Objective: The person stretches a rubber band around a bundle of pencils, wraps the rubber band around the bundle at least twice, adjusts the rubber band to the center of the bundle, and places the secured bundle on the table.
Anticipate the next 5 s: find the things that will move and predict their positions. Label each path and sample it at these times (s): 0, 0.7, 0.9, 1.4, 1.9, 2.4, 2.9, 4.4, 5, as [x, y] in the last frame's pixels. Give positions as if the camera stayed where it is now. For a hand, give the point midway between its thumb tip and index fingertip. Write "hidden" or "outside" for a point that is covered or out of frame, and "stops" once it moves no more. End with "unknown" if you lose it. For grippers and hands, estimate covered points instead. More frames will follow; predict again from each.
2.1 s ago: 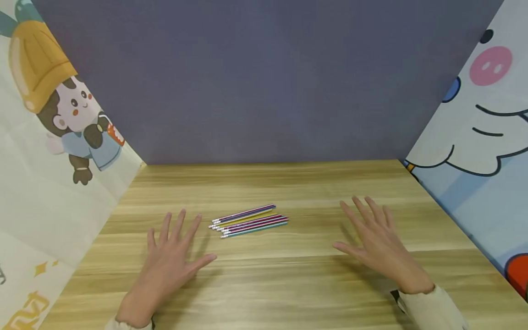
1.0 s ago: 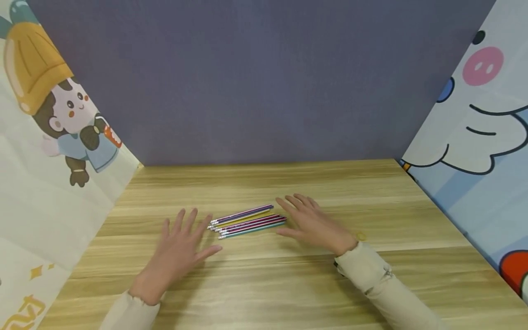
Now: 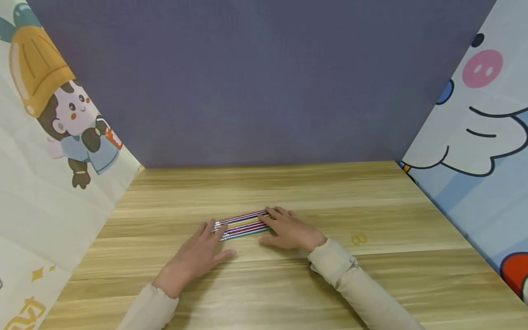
left hand: [232, 239] [215, 213] [199, 201] [194, 204] [199, 207] unknown
right hand: [260, 229] [269, 197] [282, 181] [280, 189] [277, 193] [277, 193] [275, 194] [272, 202] [271, 204]

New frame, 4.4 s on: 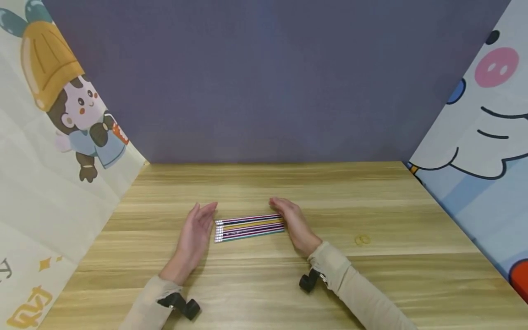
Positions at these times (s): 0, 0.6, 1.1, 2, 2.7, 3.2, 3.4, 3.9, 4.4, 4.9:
left hand: [205, 206] [209, 208] [208, 207] [230, 212] [242, 229] [241, 231] [241, 236] [240, 243] stops
right hand: [275, 200] [274, 202] [276, 200] [277, 202] [266, 226] [265, 230] [266, 232] [270, 237] stops

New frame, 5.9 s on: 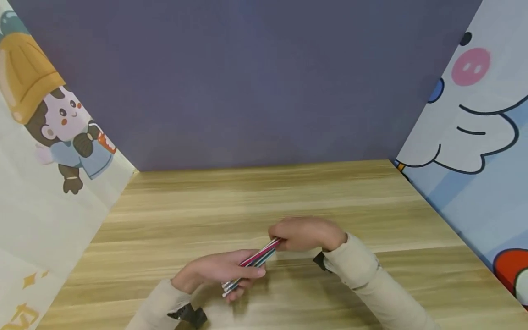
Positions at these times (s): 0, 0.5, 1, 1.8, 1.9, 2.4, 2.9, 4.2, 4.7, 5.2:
bundle of colored pencils: [256, 262] [264, 263] [266, 268] [260, 262] [255, 259] [250, 258] [250, 261] [256, 263] [253, 257] [257, 262]
yellow rubber band: [352, 239] [352, 239] [352, 239] [352, 239] [352, 239] [351, 239] [339, 228] [273, 278] [279, 262] [273, 269]
left hand: [265, 274] [267, 281] [270, 285] [269, 272] [265, 271] [258, 269] [261, 270] [269, 278] [267, 268] [272, 273]
right hand: [281, 250] [291, 226] [292, 237] [294, 231] [305, 223] [354, 242] [342, 231] [276, 275] [283, 269] [274, 275]

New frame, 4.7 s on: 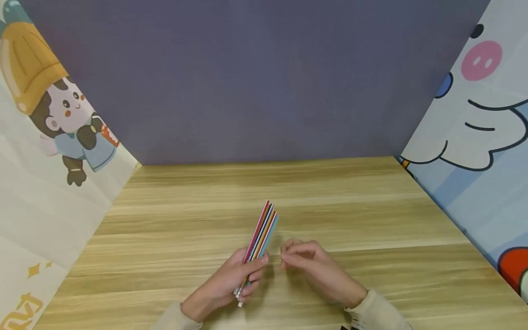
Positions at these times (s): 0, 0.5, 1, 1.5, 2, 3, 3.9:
yellow rubber band: [282, 257] [275, 263] [297, 252] [298, 239] [299, 235] [280, 226] [285, 228]
left hand: [270, 263] [275, 268] [273, 266] [270, 263] [267, 268] [262, 266] [265, 274]
right hand: [286, 264] [277, 269] [297, 252] [296, 239] [298, 237] [279, 227] [282, 232]

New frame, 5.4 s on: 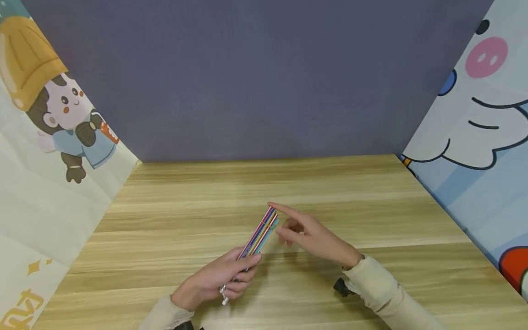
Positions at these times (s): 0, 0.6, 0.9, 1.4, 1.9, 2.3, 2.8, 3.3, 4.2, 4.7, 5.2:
bundle of colored pencils: [250, 252] [243, 241] [243, 242] [255, 257] [263, 258] [263, 252] [250, 235] [251, 224] [265, 227] [261, 226] [269, 228]
yellow rubber band: [273, 225] [273, 219] [266, 222] [282, 245] [287, 247] [292, 240] [275, 222] [277, 209] [292, 214] [288, 204] [295, 212]
left hand: [258, 263] [252, 250] [252, 251] [263, 271] [263, 276] [260, 267] [247, 242] [251, 233] [271, 243] [268, 243] [273, 244]
right hand: [277, 218] [293, 224] [280, 227] [281, 259] [286, 257] [289, 245] [279, 240] [282, 223] [304, 240] [296, 224] [304, 219]

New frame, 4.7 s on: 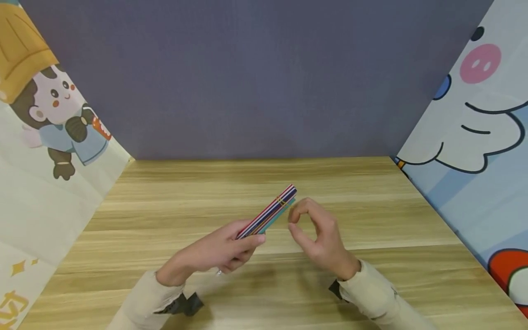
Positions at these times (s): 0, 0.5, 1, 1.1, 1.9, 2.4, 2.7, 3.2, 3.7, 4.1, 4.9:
bundle of colored pencils: [258, 226] [266, 229] [263, 236] [263, 239] [256, 247] [247, 236] [257, 233] [258, 240] [252, 243] [250, 245] [255, 250]
yellow rubber band: [285, 205] [292, 213] [291, 226] [292, 230] [284, 231] [273, 224] [285, 222] [286, 233] [278, 239] [278, 243] [279, 249]
left hand: [265, 244] [270, 245] [258, 252] [257, 257] [253, 256] [244, 249] [255, 248] [236, 225] [227, 229] stops
right hand: [293, 225] [301, 220] [288, 233] [288, 236] [290, 234] [291, 212] [288, 223] [289, 228] [278, 241] [280, 243] [281, 252]

